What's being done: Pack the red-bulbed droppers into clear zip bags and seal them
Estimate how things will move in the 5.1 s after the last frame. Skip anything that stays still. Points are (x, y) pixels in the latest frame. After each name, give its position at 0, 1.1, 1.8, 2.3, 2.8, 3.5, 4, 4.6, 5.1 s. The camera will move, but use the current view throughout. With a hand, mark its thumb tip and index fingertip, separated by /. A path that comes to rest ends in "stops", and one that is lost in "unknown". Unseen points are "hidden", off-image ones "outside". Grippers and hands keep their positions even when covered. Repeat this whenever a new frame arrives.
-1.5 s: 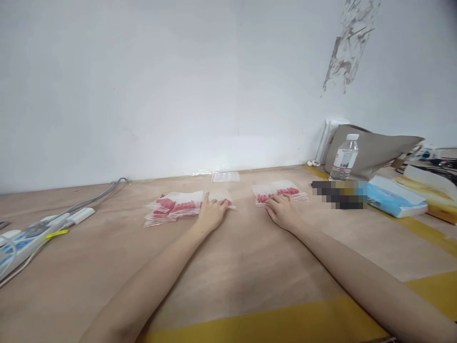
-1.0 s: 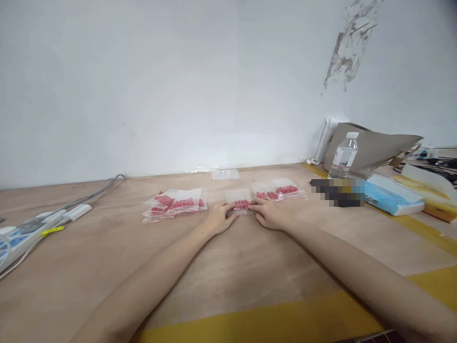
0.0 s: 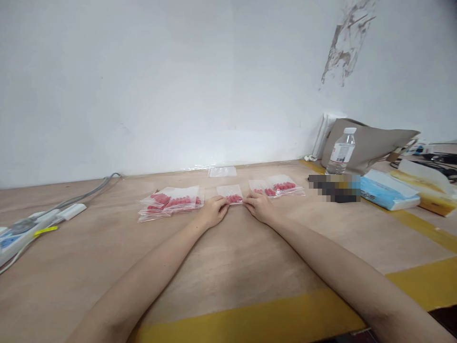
zip bag of red droppers: (231, 195) (232, 196) (236, 194) (274, 186) (279, 183) stops
zip bag of red droppers: (183, 197) (183, 197) (183, 197) (194, 197) (187, 200) (234, 197) (231, 197) stops
left hand: (229, 204)/(232, 206) (231, 204)/(230, 206) (214, 215)/(212, 190) (200, 201)/(205, 198) (191, 199)/(194, 202) (234, 211)/(236, 203) (230, 211)/(232, 205) (237, 206)/(238, 207) (237, 206)/(236, 210)
right hand: (245, 203)/(242, 205) (249, 200)/(249, 203) (246, 197)/(239, 197) (284, 193)/(276, 187) (251, 208)/(247, 209) (252, 205)/(249, 205) (248, 202)/(246, 206) (243, 204)/(243, 206) (243, 204)/(242, 207)

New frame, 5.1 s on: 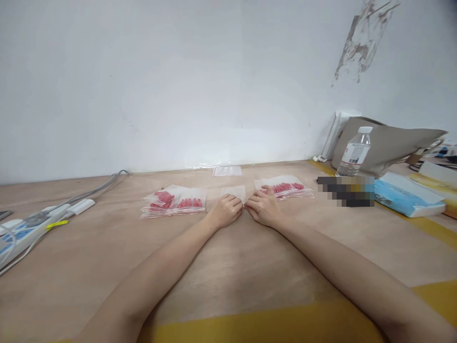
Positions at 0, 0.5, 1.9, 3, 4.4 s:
zip bag of red droppers: (234, 194) (234, 198) (282, 185) stops
zip bag of red droppers: (191, 199) (191, 199) (225, 199) (231, 198) (235, 201)
left hand: (242, 206)/(241, 210) (227, 207)/(226, 210) (230, 212)/(229, 198) (228, 209)/(231, 206) (224, 211)/(224, 212)
right hand: (247, 204)/(246, 208) (255, 202)/(253, 206) (256, 208)/(254, 202) (246, 203)/(244, 206) (242, 212)/(239, 198)

